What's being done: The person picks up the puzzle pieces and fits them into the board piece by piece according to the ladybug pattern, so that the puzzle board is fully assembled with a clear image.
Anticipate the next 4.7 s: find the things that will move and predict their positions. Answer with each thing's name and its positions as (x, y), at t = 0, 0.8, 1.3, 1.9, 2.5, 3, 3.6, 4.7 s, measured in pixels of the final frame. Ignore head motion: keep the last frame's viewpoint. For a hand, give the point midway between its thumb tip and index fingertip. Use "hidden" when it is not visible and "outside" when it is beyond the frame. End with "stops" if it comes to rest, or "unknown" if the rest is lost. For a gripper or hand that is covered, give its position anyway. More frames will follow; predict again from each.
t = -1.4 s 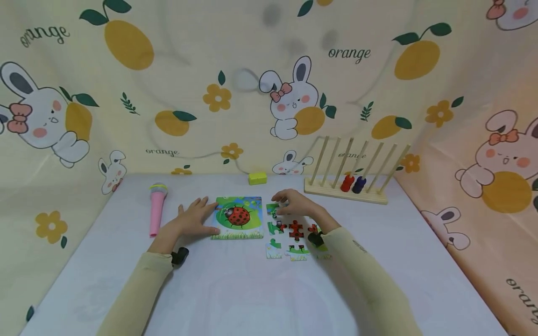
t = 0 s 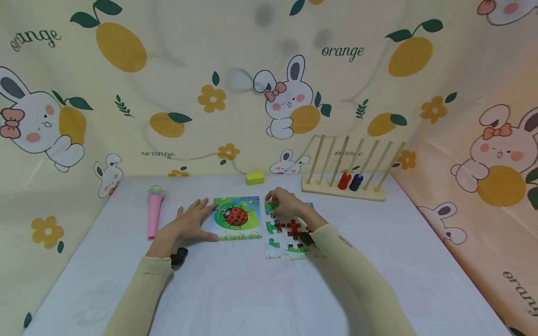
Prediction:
green and blue corner puzzle piece: (270, 208) (268, 205) (235, 202) (221, 205) stops
right hand: (273, 207) (271, 203) (242, 200) (230, 206) (229, 208) (233, 222) (227, 222) (247, 208)

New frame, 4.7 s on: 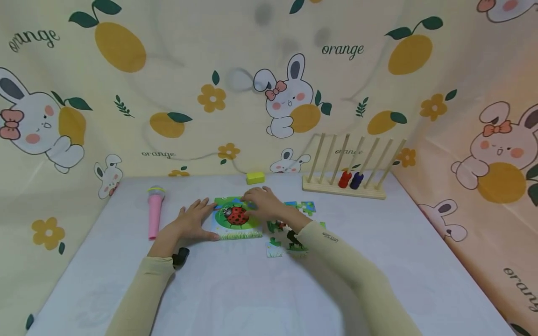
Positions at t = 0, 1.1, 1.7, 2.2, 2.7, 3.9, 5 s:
blue and green edge puzzle piece: (291, 204) (290, 205) (289, 205) (290, 204) (290, 204) (287, 204) (246, 198)
right hand: (248, 208) (294, 206) (294, 205) (295, 206) (292, 205) (291, 204) (250, 198)

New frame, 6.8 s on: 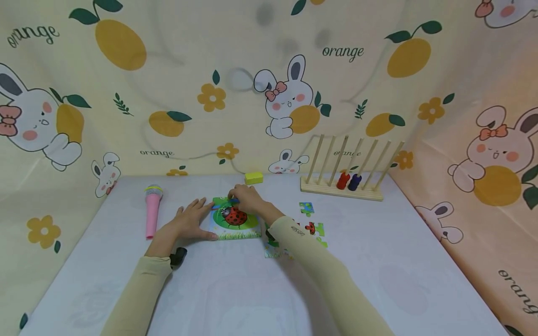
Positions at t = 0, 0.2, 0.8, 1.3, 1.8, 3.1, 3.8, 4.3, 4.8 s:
right hand: (236, 203) (236, 204) (235, 203) (235, 203) (228, 222) (270, 203) (310, 205) stops

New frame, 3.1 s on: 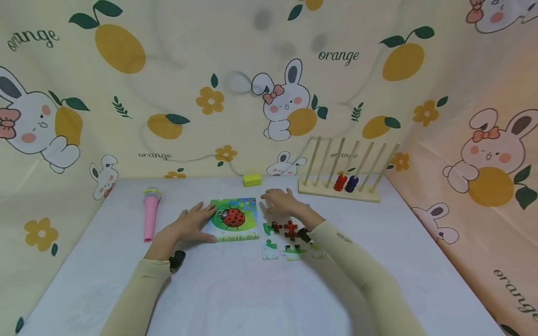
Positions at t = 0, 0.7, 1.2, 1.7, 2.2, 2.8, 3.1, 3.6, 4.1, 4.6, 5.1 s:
blue corner puzzle piece: hidden (303, 208) (302, 206) (302, 206) (304, 205) (271, 201) (252, 199) (247, 201) stops
right hand: (268, 205) (308, 207) (306, 209) (306, 209) (306, 210) (273, 201) (253, 200) (248, 203) stops

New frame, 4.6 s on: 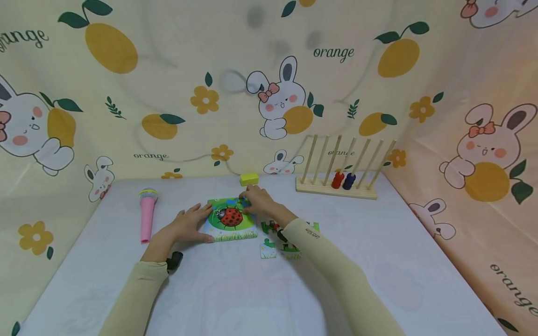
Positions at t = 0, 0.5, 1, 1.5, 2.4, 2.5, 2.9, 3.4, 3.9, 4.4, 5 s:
right hand: (245, 205) (245, 206) (245, 207) (245, 206) (244, 208) (244, 209) (241, 217) (241, 218) (245, 215) (268, 225) (271, 227)

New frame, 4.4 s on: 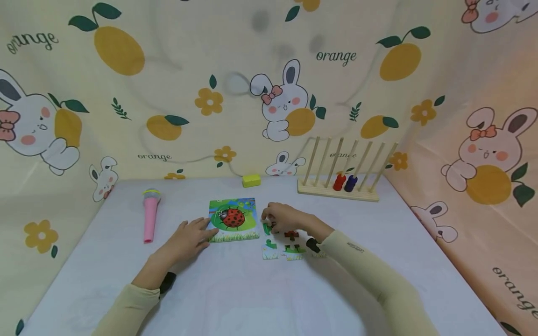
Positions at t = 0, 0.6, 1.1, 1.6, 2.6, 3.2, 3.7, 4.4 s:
green ladybug-head puzzle piece: (268, 226) (269, 225) (265, 219) (237, 213) (217, 218) stops
left hand: (219, 237) (215, 234) (215, 231) (218, 226) stops
right hand: (270, 226) (273, 228) (267, 219) (241, 214) (221, 218) (219, 219) (220, 218) (226, 233)

